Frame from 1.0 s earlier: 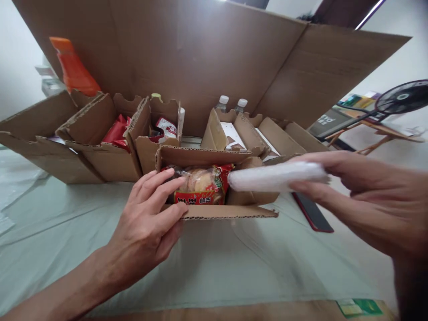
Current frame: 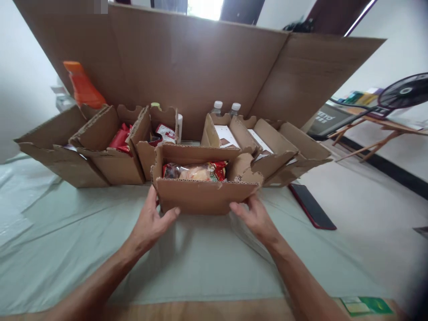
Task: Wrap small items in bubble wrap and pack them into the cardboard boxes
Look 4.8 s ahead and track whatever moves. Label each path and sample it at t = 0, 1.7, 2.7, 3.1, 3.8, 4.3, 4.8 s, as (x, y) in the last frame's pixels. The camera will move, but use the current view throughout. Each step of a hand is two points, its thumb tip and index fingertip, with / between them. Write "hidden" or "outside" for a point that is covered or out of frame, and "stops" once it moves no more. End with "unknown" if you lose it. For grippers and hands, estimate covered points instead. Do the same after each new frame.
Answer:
cardboard box with rice cracker pack: (204, 183) (207, 215) (212, 182) (201, 165) (201, 145) (191, 128) (191, 128)
cardboard box with maroon pouch: (157, 138) (157, 138) (157, 138) (157, 138) (157, 138) (153, 143) (159, 206)
left hand: (177, 204)/(168, 179) (190, 268)/(170, 222) (184, 228)/(182, 199) (174, 211)/(166, 193) (177, 219)/(173, 198) (182, 228)/(191, 222) (107, 265)/(77, 242)
right hand: (231, 201)/(233, 187) (231, 242)/(230, 239) (215, 218)/(219, 223) (194, 214)/(191, 211) (193, 194)/(191, 181) (163, 153)/(162, 143) (202, 255)/(199, 255)

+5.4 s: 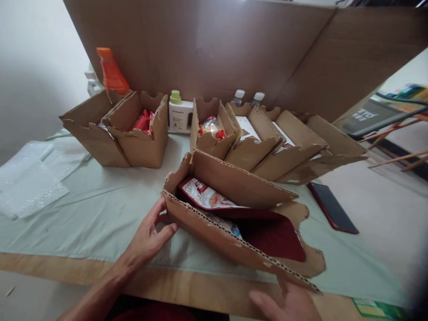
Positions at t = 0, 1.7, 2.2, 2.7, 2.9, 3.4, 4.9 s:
cardboard box with maroon pouch: (234, 218) (222, 168) stops
short bubble wrap sheet: (32, 194) (34, 189) (57, 192) (86, 194) (176, 224) (183, 228) (193, 266)
left hand: (175, 224)/(173, 198) (11, 184)/(17, 179) unknown

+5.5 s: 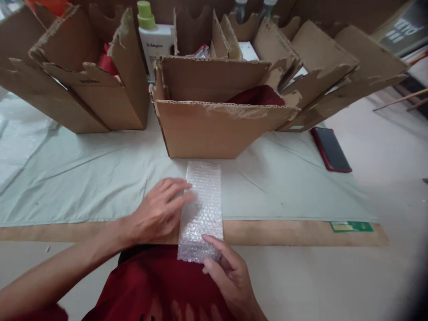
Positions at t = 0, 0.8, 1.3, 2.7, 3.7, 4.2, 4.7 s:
short bubble wrap sheet: (202, 211) (200, 197) (201, 194) (200, 196) (206, 210) (210, 214) hidden
left hand: (179, 203)/(196, 196) (186, 216)/(192, 196) (186, 227)/(195, 212) (185, 196)/(188, 186) (194, 213)/(201, 209) (198, 214)/(207, 208) (178, 124)/(187, 117)
right hand: (205, 256)/(202, 235) (215, 242)/(208, 232) (204, 228)/(196, 220) (209, 209)/(205, 198) (213, 219)/(205, 203) (220, 214)/(214, 213) unknown

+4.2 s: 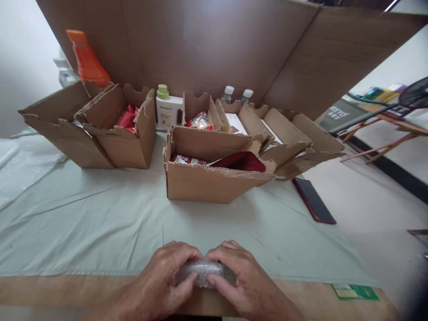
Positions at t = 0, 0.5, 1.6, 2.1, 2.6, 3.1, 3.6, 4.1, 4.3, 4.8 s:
cardboard box with maroon pouch: (213, 166) (213, 166) (213, 166) (216, 169) (145, 190) (147, 214) (136, 189) (127, 178) (126, 176) (143, 171)
short bubble wrap sheet: (203, 271) hidden (213, 179) (219, 173) (168, 193) (168, 217) (166, 186) (160, 174) (158, 172) (167, 167)
left hand: (190, 270)/(200, 264) (180, 178)/(188, 174) (180, 181)/(190, 179) (183, 185)/(170, 157) (118, 222)/(109, 204) (119, 263)/(102, 231) (152, 271)/(108, 232) (158, 269)/(116, 230) (156, 266)/(117, 227) (163, 246)/(131, 216)

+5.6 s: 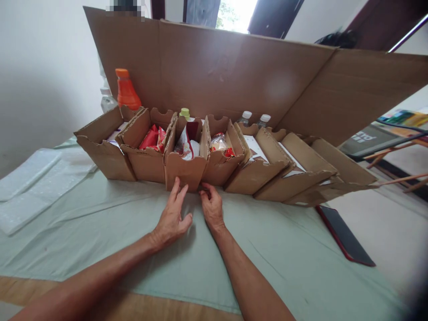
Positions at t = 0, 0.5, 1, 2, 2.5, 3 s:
cardboard box with maroon pouch: (187, 156) (187, 150) (182, 146) stops
cardboard box with red snack bags: (148, 146) (148, 146) (148, 146) (114, 179) (192, 249) (203, 223)
left hand: (187, 214)/(189, 184) (190, 209)/(192, 182) (179, 264)/(195, 240) (119, 282)/(113, 255) (124, 260)/(109, 225) (156, 233)/(155, 219)
right hand: (202, 191)/(200, 184) (200, 191)/(195, 189) (200, 190)/(196, 189) (148, 211)/(139, 206) (278, 297)/(280, 263) (227, 260)/(228, 241)

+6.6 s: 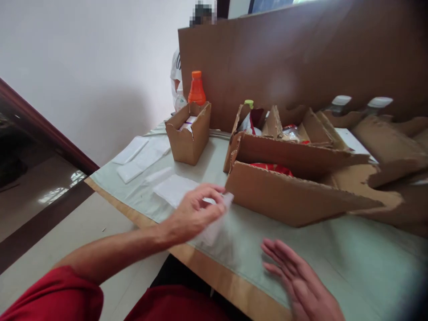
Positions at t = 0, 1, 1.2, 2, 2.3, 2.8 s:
long bubble wrap sheet: (191, 201) (226, 251) (244, 252) (253, 246) (249, 249) (256, 260)
left hand: (227, 209)/(224, 212) (198, 204)/(194, 192) (202, 200)/(198, 186) (225, 240)/(234, 227) (218, 243)/(232, 226) (218, 219)/(224, 217)
right hand: (287, 270)/(272, 245) (273, 259)/(269, 245) (311, 263)/(302, 248) (239, 249)/(236, 228) (372, 319)/(368, 292) (324, 263)/(323, 260)

